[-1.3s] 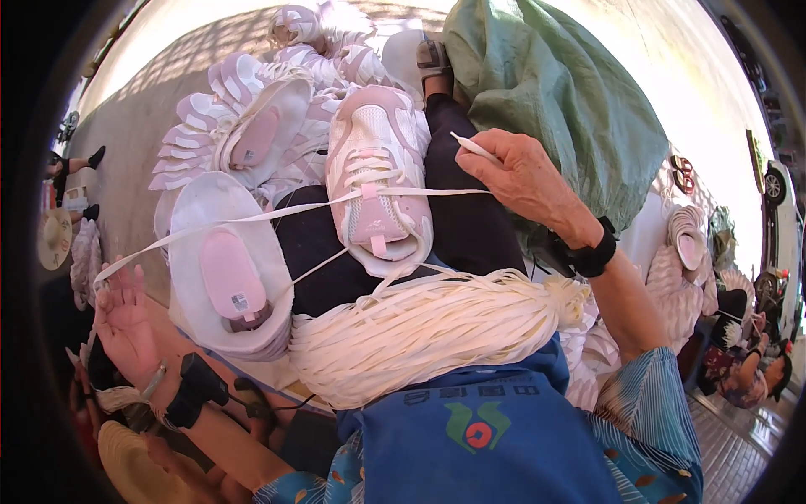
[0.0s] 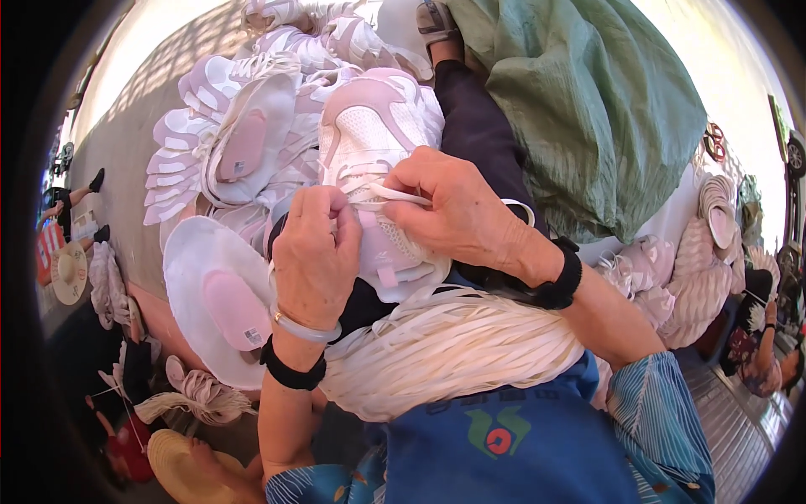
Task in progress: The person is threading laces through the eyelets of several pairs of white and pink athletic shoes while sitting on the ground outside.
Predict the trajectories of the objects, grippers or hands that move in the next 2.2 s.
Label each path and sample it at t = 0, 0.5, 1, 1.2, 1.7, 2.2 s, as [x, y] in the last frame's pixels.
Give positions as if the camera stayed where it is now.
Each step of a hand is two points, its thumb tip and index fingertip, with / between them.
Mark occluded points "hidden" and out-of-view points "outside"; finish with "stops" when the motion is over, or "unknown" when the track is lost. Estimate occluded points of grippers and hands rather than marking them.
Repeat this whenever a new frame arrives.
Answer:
left hand: [343, 207]/[338, 204] [323, 221]/[318, 221] [341, 226]/[332, 224] [330, 226]/[325, 225] [341, 231]/[349, 214] [342, 243]/[340, 232]
right hand: [397, 210]/[395, 196] [407, 203]/[414, 193] [428, 227]/[433, 200] [428, 225]/[432, 205] [428, 226]/[436, 209] [422, 240]/[408, 213]

